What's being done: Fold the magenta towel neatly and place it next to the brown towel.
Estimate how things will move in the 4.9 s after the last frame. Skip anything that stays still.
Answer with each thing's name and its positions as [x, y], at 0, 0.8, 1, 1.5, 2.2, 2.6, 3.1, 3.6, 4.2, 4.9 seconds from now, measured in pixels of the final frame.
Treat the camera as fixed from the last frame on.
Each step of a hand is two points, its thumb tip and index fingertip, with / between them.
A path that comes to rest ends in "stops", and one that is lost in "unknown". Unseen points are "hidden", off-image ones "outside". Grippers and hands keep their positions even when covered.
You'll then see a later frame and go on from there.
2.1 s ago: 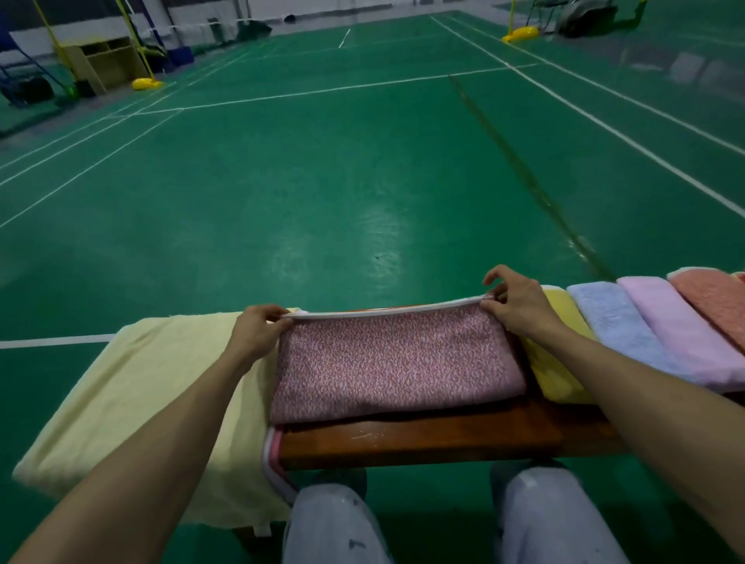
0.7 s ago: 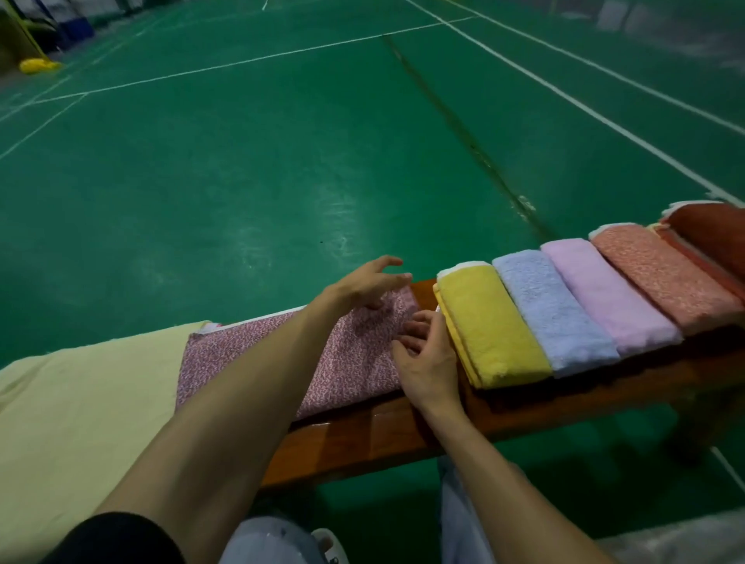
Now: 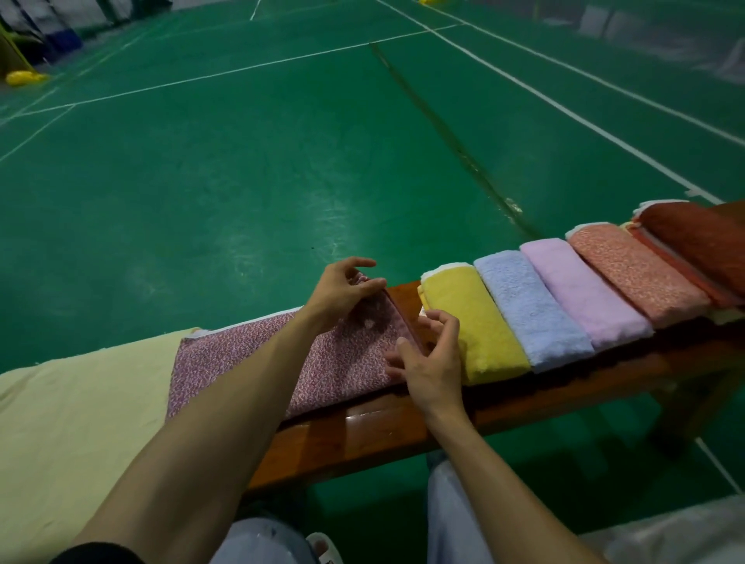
magenta speckled towel: [324, 361] [267, 360] [259, 353] [258, 358] [278, 375] [359, 384] [352, 389] [349, 384] [350, 381] [348, 357]
left hand: [386, 283]/[378, 266] [246, 310]/[239, 289] [201, 322]/[201, 303] [177, 340]/[179, 327] [251, 364]/[260, 330] [337, 405]/[317, 367] [324, 447]/[312, 343] [320, 425]/[315, 339] [293, 332]/[291, 334] [260, 313]/[268, 316]
right hand: [400, 334]/[422, 311] [263, 381]/[280, 355] [187, 407]/[201, 380] [145, 439]/[159, 410] [226, 402]/[263, 329] [340, 414]/[332, 330] [339, 441]/[340, 331] [333, 425]/[337, 331] [338, 331]/[366, 304] [357, 299]/[376, 291]

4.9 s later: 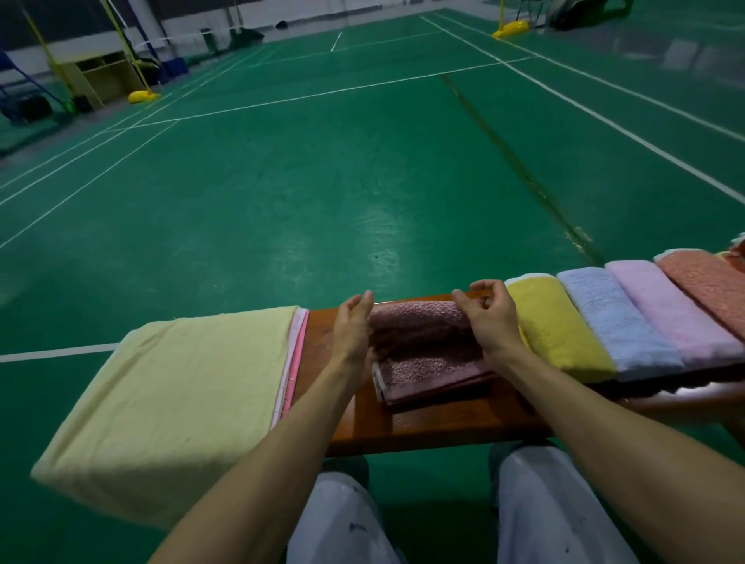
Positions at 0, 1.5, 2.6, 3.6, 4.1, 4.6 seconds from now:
magenta speckled towel: [426, 349] [430, 361] [426, 363] outside outside outside
left hand: [370, 293]/[371, 298] [428, 360]/[414, 331] [393, 372]/[372, 318] [654, 250]/[685, 228] [698, 249]/[734, 237] outside/[743, 238]
right hand: [451, 292]/[468, 288] [435, 366]/[426, 322] [458, 373]/[449, 320] [735, 291]/outside outside outside

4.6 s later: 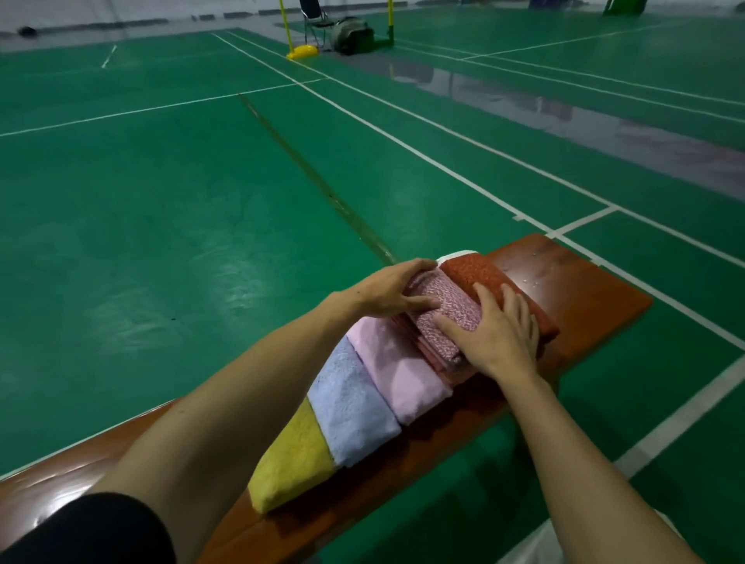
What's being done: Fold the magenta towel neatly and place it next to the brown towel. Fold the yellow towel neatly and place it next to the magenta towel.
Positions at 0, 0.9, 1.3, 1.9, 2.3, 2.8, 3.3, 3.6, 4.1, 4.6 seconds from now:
magenta speckled towel: [446, 312] [405, 301] [362, 355] stops
left hand: [438, 302]/[434, 267] [356, 340]/[346, 288] [117, 490]/[125, 421] outside outside outside outside outside outside [114, 562]/[124, 496]
right hand: [434, 312]/[480, 279] [387, 329]/[425, 286] [156, 460]/[194, 406] outside outside outside outside outside outside [169, 483]/[180, 446]

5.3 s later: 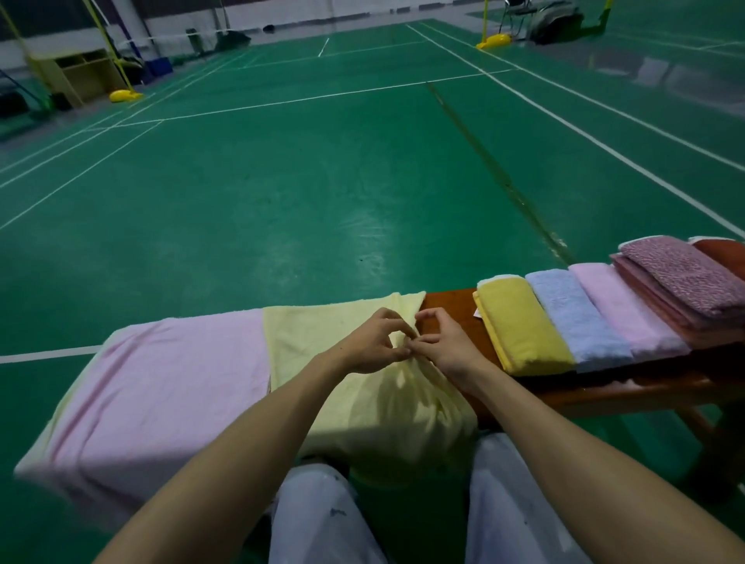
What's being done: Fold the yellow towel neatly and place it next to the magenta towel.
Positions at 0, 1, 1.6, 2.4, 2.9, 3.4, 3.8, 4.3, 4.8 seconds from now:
pale yellow towel: [367, 390] [357, 392] [349, 382] [346, 383] [339, 381] [340, 383] [341, 382] [337, 377] [338, 374]
left hand: [414, 350]/[414, 336] [365, 359]/[359, 363] [276, 364]/[275, 370] [217, 367]/[220, 372] [209, 372]/[212, 378] [210, 372]/[212, 377] [210, 371]/[212, 378] [212, 371]/[212, 377] [221, 368]/[217, 374]
right hand: [404, 341]/[412, 315] [361, 363]/[364, 340] [361, 362]/[366, 354] [350, 337]/[355, 321] [351, 344]/[340, 316] [347, 344]/[324, 289] [346, 341]/[324, 291] [352, 342]/[342, 302] [387, 339]/[372, 300]

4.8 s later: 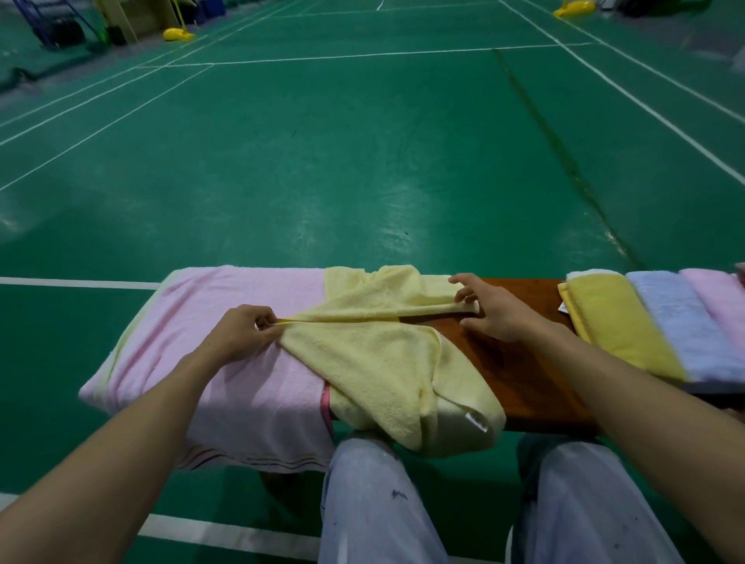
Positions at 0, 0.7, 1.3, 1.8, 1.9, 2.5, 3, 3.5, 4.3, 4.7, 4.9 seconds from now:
left hand: [282, 325]/[277, 331] [283, 323]/[278, 329] [289, 314]/[285, 316] [291, 313]/[288, 314] [291, 312]/[288, 314] [289, 312]/[285, 314] [278, 306]/[277, 308] [280, 308]/[278, 309] [279, 311]/[281, 309] [288, 314]/[278, 316] [287, 314]/[279, 316]
right hand: [460, 322]/[448, 278] [466, 318]/[458, 282] [479, 335]/[469, 300] [480, 328]/[469, 326] [475, 335]/[466, 332] [433, 398]/[449, 348] [455, 351]/[464, 321] [460, 347]/[469, 316] [450, 361]/[460, 331] [450, 369]/[467, 350] [453, 366]/[468, 354]

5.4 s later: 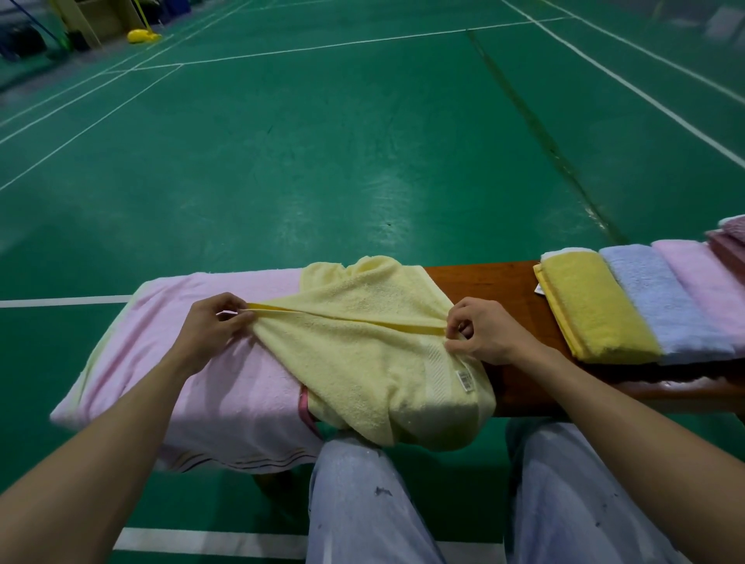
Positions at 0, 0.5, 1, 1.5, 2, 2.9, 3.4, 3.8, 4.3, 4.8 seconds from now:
pale yellow towel: [372, 348] [375, 347] [379, 347] [382, 347] [384, 350] [409, 353] [429, 327] [439, 261] [420, 229] [424, 253]
left hand: [252, 315]/[251, 314] [251, 318]/[246, 308] [253, 313]/[254, 308] [248, 310]/[255, 306] [263, 318]/[260, 310] [276, 293]/[277, 285] [329, 237]/[329, 232] [338, 201]/[338, 197] [326, 225]/[324, 219] [314, 258]/[307, 248]
right hand: [443, 343]/[447, 339] [463, 328]/[462, 324] [468, 316]/[469, 307] [474, 305]/[479, 303] [474, 315]/[486, 293] [529, 262]/[545, 246] [522, 200]/[532, 196] [516, 157]/[521, 154] [510, 182]/[513, 177] [546, 226]/[541, 224]

